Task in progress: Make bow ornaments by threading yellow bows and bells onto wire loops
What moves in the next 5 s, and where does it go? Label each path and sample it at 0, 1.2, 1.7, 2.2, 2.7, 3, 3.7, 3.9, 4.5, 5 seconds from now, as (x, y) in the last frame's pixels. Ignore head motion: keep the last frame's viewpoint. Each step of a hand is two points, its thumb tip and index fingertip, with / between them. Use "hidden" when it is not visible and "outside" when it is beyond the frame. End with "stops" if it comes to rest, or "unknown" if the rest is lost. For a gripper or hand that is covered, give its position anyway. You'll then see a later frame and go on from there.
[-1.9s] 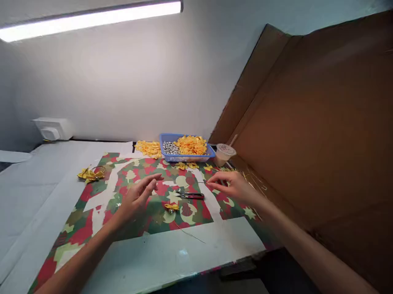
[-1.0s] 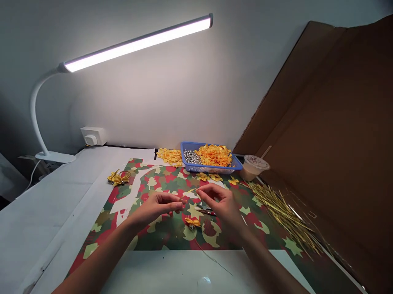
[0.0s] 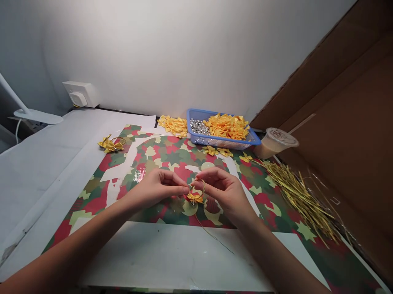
gold wire loop: (198, 188) (196, 186) (197, 184) (199, 185) (197, 189) (195, 189) (195, 194) (197, 195) (201, 194) (213, 180)
left hand: (192, 193)/(189, 192) (192, 186)/(193, 187) (193, 187)/(194, 187) (194, 184)/(193, 190) (194, 189)/(193, 195) (190, 189)/(189, 195) (186, 193)/(187, 202) (187, 194)/(186, 204) (190, 189)/(190, 195) (192, 202)/(193, 199)
right hand: (194, 183)/(197, 179) (194, 180)/(200, 177) (196, 179)/(204, 178) (196, 179)/(206, 182) (194, 181)/(204, 184) (196, 180)/(201, 177) (197, 189)/(197, 186) (198, 190)/(197, 187) (199, 188)/(202, 186) (210, 175)/(217, 172)

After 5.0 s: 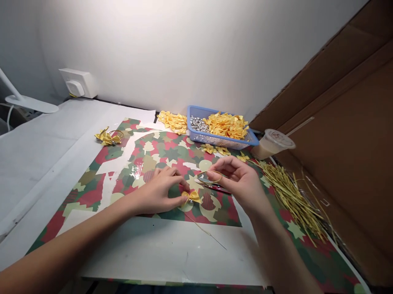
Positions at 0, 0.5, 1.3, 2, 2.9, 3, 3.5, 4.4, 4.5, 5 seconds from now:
gold wire loop: (210, 177) (195, 189) (195, 181) (194, 183) (191, 182) (191, 182) (187, 175) (176, 164) stops
yellow bow with bell: (192, 196) (186, 187) (190, 176) (189, 176) (188, 178) (188, 178) (185, 175) (179, 169) (179, 169) (176, 165)
thin gold string: (206, 232) (206, 232) (206, 232) (206, 232) (206, 232) (206, 232) (206, 232) (194, 207) (194, 195) (186, 195)
left hand: (188, 198)/(189, 195) (186, 183)/(181, 188) (188, 180)/(190, 177) (189, 180)/(190, 179) (190, 179)/(189, 181) (190, 180)/(188, 182) (186, 175)/(184, 178) (180, 167)/(178, 168) (180, 167)/(177, 168) (177, 165)/(172, 167)
right hand: (207, 172)/(215, 170) (193, 182)/(202, 179) (194, 175)/(209, 178) (193, 177)/(206, 180) (190, 177)/(205, 182) (190, 178)/(206, 183) (193, 176)/(204, 177) (204, 214)/(199, 214) (203, 204)/(199, 205) (188, 205)/(190, 212)

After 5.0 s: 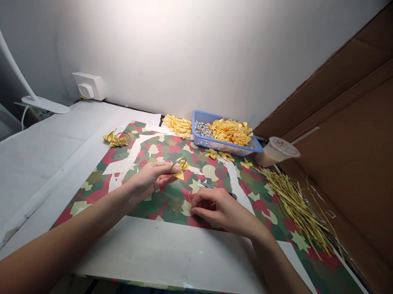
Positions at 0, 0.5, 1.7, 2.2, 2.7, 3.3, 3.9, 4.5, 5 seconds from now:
yellow bow with bell: (182, 168) (180, 164) (182, 174) (178, 169) (179, 169) (187, 173) stops
thin gold string: (190, 198) (190, 187) hidden (198, 167) (202, 161) (215, 191) (210, 195) stops
left hand: (183, 168)/(178, 170) (178, 165)/(177, 166) (184, 173)/(181, 174) (179, 167)/(174, 171) (180, 168)/(178, 169) (187, 174)/(183, 175) stops
right hand: (192, 208)/(194, 216) (192, 192)/(193, 181) (196, 186)/(195, 189) (214, 172)/(214, 178) (228, 151)/(221, 154) (203, 174)/(202, 178) (202, 177)/(201, 182) stops

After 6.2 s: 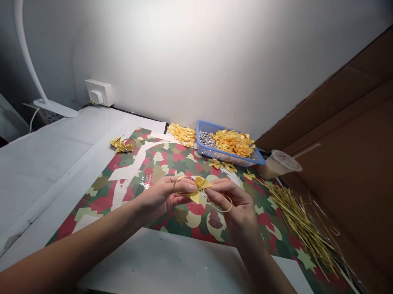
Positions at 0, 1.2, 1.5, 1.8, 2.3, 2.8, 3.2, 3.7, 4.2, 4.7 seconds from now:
gold wire loop: (183, 184) (188, 182) (188, 183) (189, 183) (190, 186) (191, 187) (192, 187) (193, 188) (194, 188) (185, 180)
thin gold string: (222, 207) (221, 212) (218, 211) (216, 207) (211, 205) (213, 206) (215, 206) (213, 212) stops
right hand: (208, 190)/(209, 194) (208, 193)/(204, 197) (209, 192)/(201, 194) (216, 192)/(201, 190) (215, 194)/(196, 184) (210, 194)/(199, 190) (211, 194)/(201, 191) (211, 194)/(199, 192) (210, 194)/(200, 192) (207, 190)/(201, 186)

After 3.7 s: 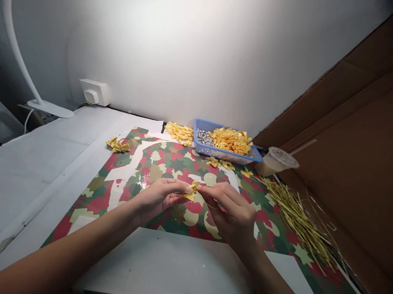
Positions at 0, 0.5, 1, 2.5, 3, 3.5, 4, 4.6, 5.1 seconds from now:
gold wire loop: (189, 187) (190, 186) (181, 179) (183, 179) (187, 188) (188, 191) stops
yellow bow with bell: (193, 190) (193, 189) (191, 182) (186, 182) (190, 190) (192, 192) stops
thin gold string: (209, 211) (208, 213) (208, 210) hidden hidden (207, 188) (218, 193) (218, 195) (212, 205)
left hand: (196, 189)/(190, 193) (196, 187)/(192, 192) (189, 182)/(187, 185) (191, 181)/(183, 181) (197, 192)/(185, 193) (197, 190)/(183, 195) (197, 190)/(185, 193) (197, 191)/(185, 195) (198, 191)/(189, 194)
right hand: (207, 192)/(195, 190) (206, 193)/(196, 190) (203, 189)/(196, 185) (204, 187)/(199, 181) (196, 187)/(188, 189) (211, 182)/(205, 187) (246, 181)/(236, 192) (252, 177)/(245, 192) (228, 195)/(224, 200)

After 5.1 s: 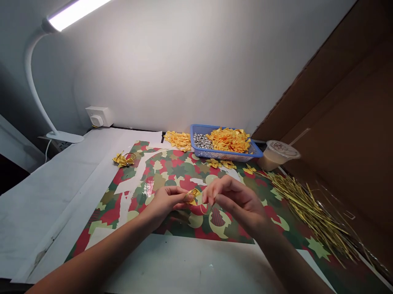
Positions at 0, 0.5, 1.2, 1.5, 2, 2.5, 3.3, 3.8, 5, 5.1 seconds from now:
right hand: (217, 196)/(215, 201) (202, 202)/(199, 205) (207, 197)/(202, 200) (207, 197)/(202, 201) (208, 196)/(202, 201) (208, 196)/(202, 202) (208, 196)/(203, 201) (208, 197)/(203, 202) (207, 196)/(206, 200) (206, 196)/(206, 200)

